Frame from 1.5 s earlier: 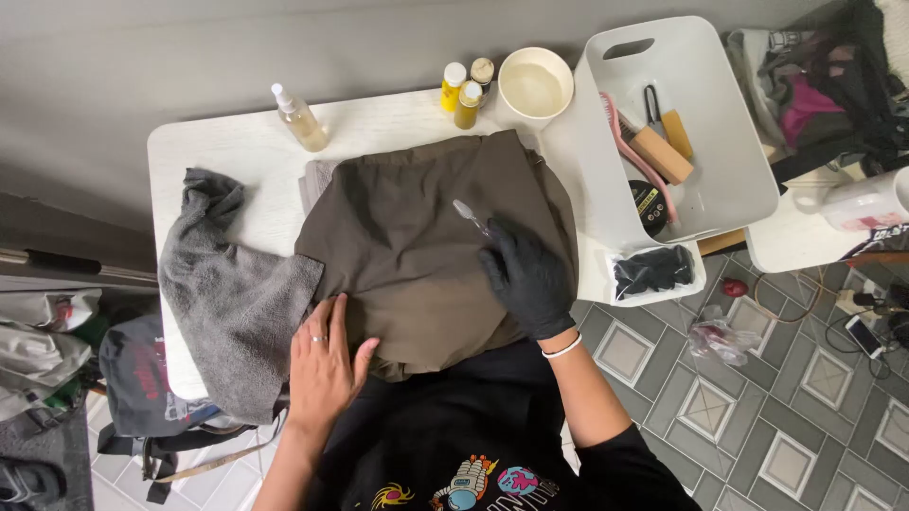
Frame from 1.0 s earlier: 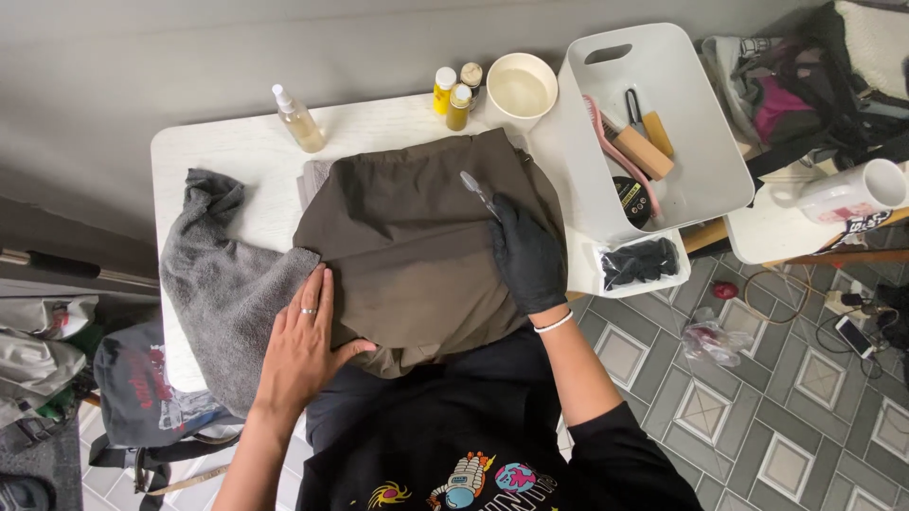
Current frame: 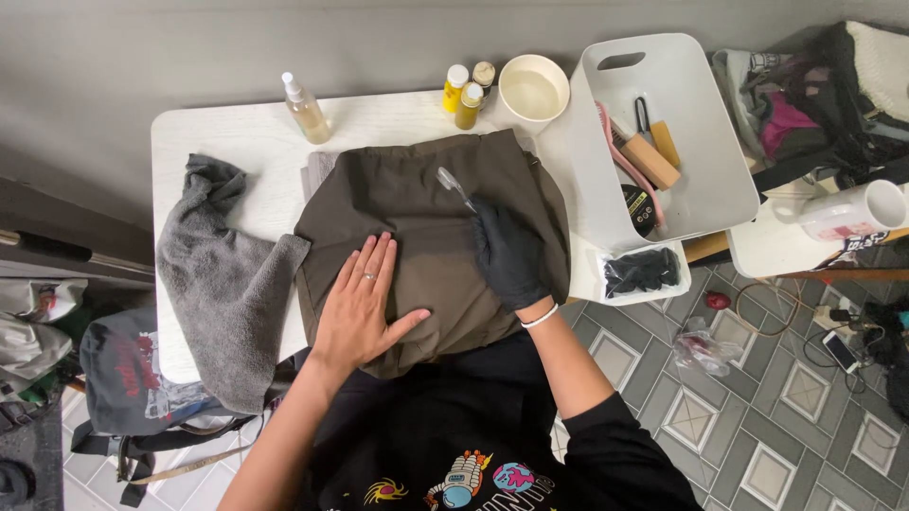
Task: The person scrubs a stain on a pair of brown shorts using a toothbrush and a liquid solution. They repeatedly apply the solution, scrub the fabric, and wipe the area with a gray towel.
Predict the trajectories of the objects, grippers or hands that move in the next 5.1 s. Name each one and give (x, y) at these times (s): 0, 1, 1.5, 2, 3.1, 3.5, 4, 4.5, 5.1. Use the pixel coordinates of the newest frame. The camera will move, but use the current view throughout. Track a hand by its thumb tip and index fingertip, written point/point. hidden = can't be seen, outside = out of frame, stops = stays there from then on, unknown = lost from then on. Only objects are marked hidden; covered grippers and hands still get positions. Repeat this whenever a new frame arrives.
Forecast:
clear toothbrush: (460, 192) (548, 133) (542, 182) (444, 228) (559, 95) (531, 92) (546, 89) (530, 104) (538, 108)
left hand: (430, 314)/(394, 242) (349, 293)/(331, 265) (337, 310)/(329, 297) (354, 349)/(320, 365) (347, 342)/(327, 314) (336, 340)/(327, 316) stops
right hand: (478, 222)/(476, 197) (547, 160)/(555, 168) (535, 206)/(551, 196) (436, 257)/(455, 234) (577, 127)/(567, 106) (549, 108)/(543, 110) (558, 103)/(560, 88) (551, 98)/(551, 97) (539, 110)/(542, 112)

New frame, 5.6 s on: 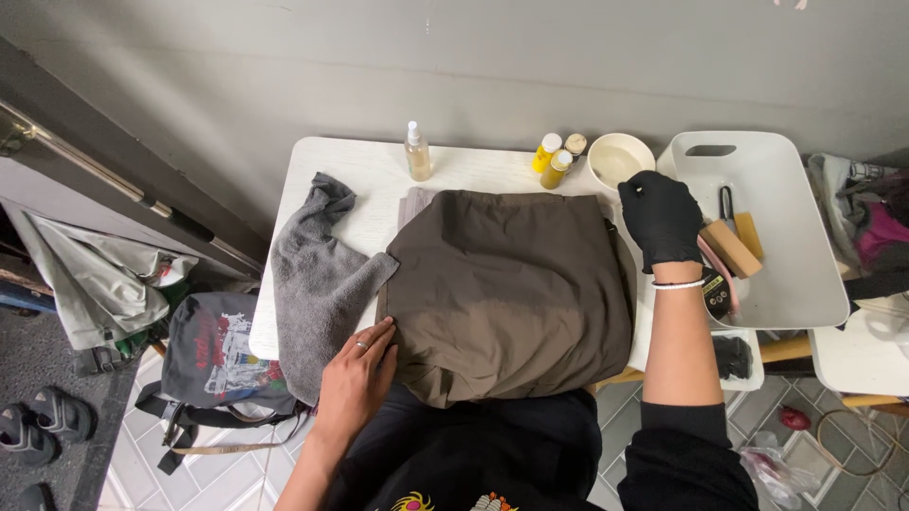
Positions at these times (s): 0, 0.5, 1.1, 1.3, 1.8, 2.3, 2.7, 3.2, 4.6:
clear toothbrush: (616, 182) (616, 180) (616, 186) (616, 184) (544, 229) (441, 302) (440, 307) (420, 329) (417, 340)
left hand: (395, 350)/(395, 327) (395, 349)/(395, 327) (394, 349)/(396, 326) (395, 348)/(395, 325) (390, 345)/(379, 325) (377, 352)/(363, 342) (395, 358)/(371, 361) (397, 363)/(366, 347) (394, 362)/(396, 362)
right hand: (627, 186)/(627, 191) (635, 188)/(633, 193) (636, 194)/(635, 205) (634, 193)/(633, 202) (554, 241)/(553, 243) (467, 313)/(455, 303) (471, 318)/(455, 309) (449, 331)/(434, 325) (442, 341)/(429, 335)

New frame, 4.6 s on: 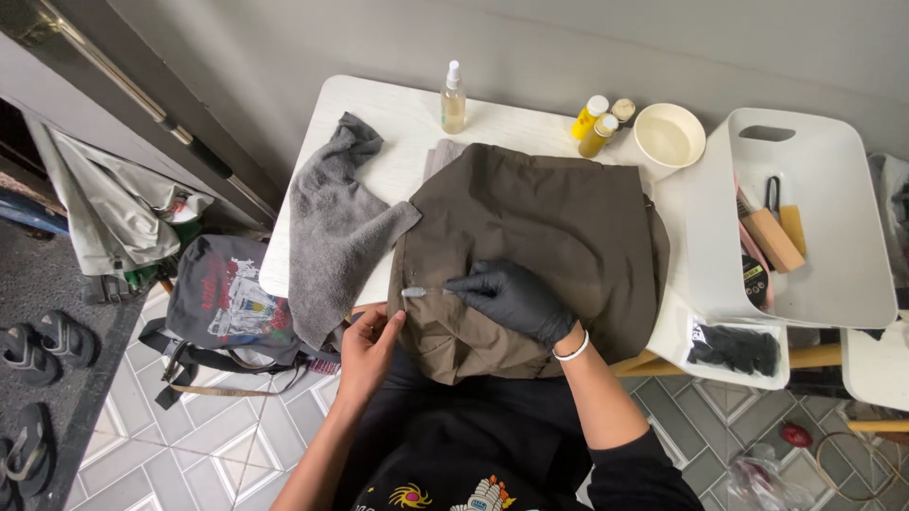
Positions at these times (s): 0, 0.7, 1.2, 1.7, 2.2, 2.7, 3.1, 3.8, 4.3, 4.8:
clear toothbrush: (433, 291) (433, 297) (435, 283) (437, 304) (442, 284) (443, 296) (444, 298) (453, 285) (449, 301) (463, 279)
left hand: (406, 313)/(408, 314) (402, 309)/(405, 283) (403, 309)/(408, 278) stops
right hand: (459, 295)/(447, 287) (463, 295)/(445, 289) (466, 289)/(449, 282) (467, 307)/(452, 294) (471, 294)/(457, 285) (473, 301)/(458, 294) (470, 303)/(459, 297) (477, 294)/(468, 287) (477, 306)/(466, 297) (487, 286)/(474, 282)

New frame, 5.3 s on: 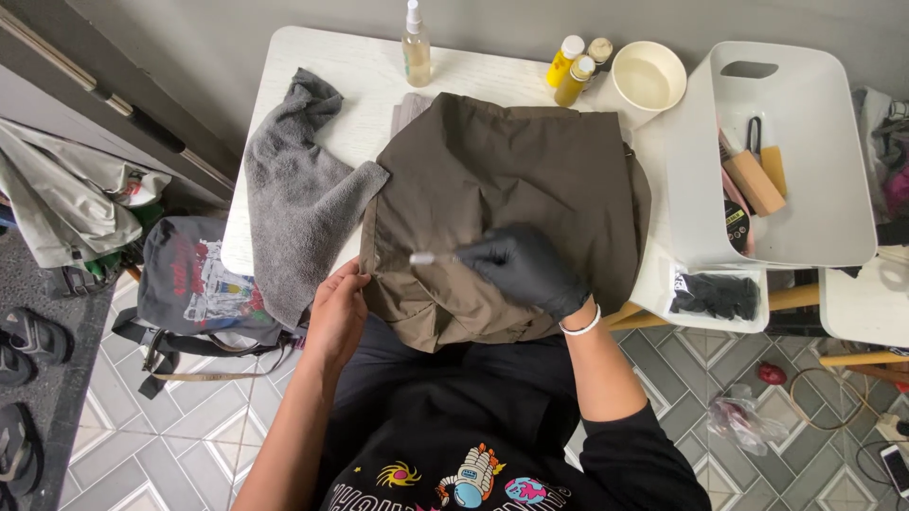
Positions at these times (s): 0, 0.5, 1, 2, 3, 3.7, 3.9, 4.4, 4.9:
clear toothbrush: (442, 257) (441, 251) (431, 252) (410, 255) (421, 248) (441, 271) (442, 265) (448, 262) (455, 246)
left hand: (374, 275)/(379, 244) (372, 274)/(380, 244) (375, 284)/(345, 250) (372, 286)/(351, 267) (379, 287)/(351, 270) (368, 287)/(369, 273) (377, 279)/(373, 273) (400, 288)/(371, 277) (401, 291)/(370, 277)
right hand: (466, 266)/(455, 259) (467, 260)/(454, 251) (459, 261)/(445, 251) (434, 259)/(420, 252) (449, 254)/(433, 248) (468, 274)/(456, 268) (469, 270)/(457, 262) (478, 266)/(461, 259) (481, 255)/(469, 246)

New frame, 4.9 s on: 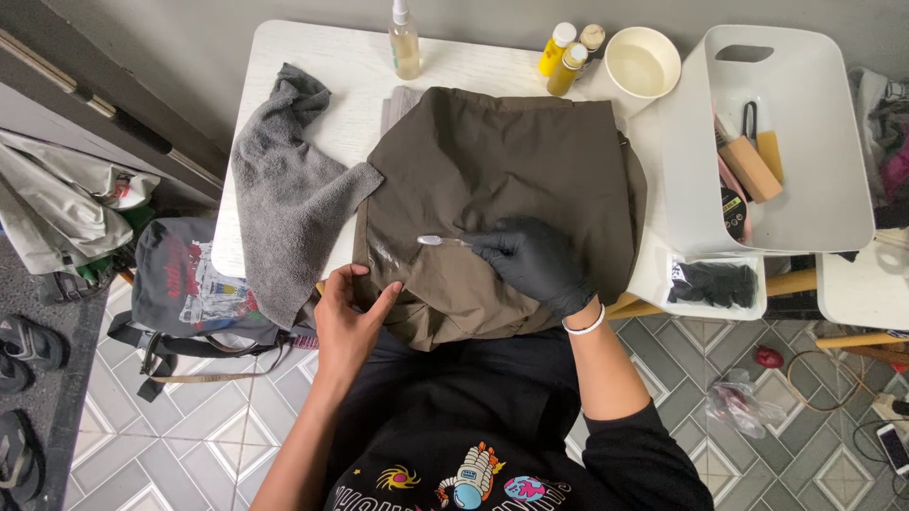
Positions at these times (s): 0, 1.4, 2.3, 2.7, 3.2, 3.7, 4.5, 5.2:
clear toothbrush: (449, 241) (424, 259) (400, 252) (393, 258) (407, 246) (425, 265) (444, 251) (447, 263)
left hand: (396, 288)/(364, 275) (390, 282)/(362, 273) (371, 286)/(352, 261) (372, 287)/(350, 262) (375, 284)/(354, 264) (384, 290)/(352, 263) stops
right hand: (476, 249)/(464, 241) (449, 263)/(438, 255) (424, 255)/(407, 249) (416, 259)/(398, 251) (437, 250)/(421, 243) (454, 269)/(437, 261) (472, 263)/(460, 254) (475, 271)/(465, 260)

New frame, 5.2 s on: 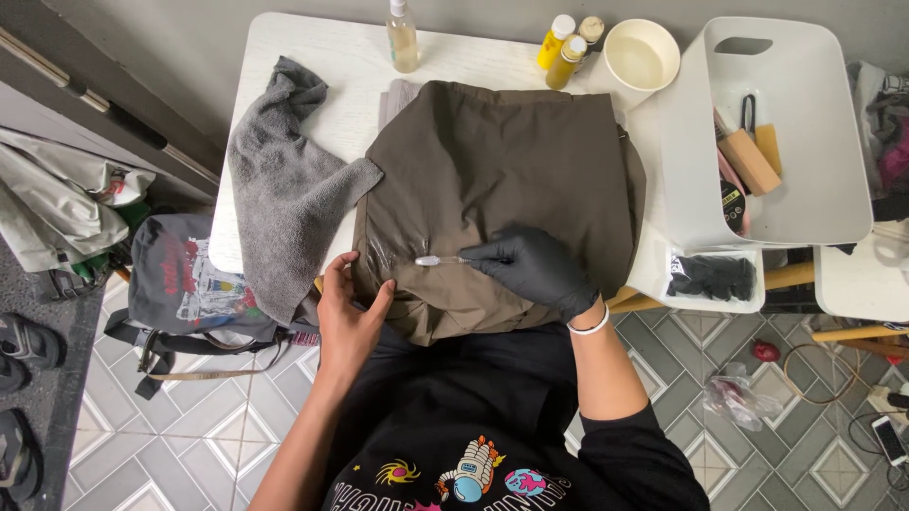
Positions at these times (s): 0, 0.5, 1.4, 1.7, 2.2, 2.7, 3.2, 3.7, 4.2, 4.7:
clear toothbrush: (446, 258) (445, 244) (430, 260) (418, 248) (400, 256) (399, 246) (415, 263) (441, 246) (450, 255) (455, 263)
right hand: (474, 265)/(464, 255) (474, 253)/(461, 245) (455, 263)/(440, 254) (444, 251)/(425, 243) (429, 262)/(409, 251) (428, 249)/(407, 243) (442, 268)/(426, 259) (470, 252)/(453, 240) (480, 263)/(465, 253) (482, 267)/(469, 260)

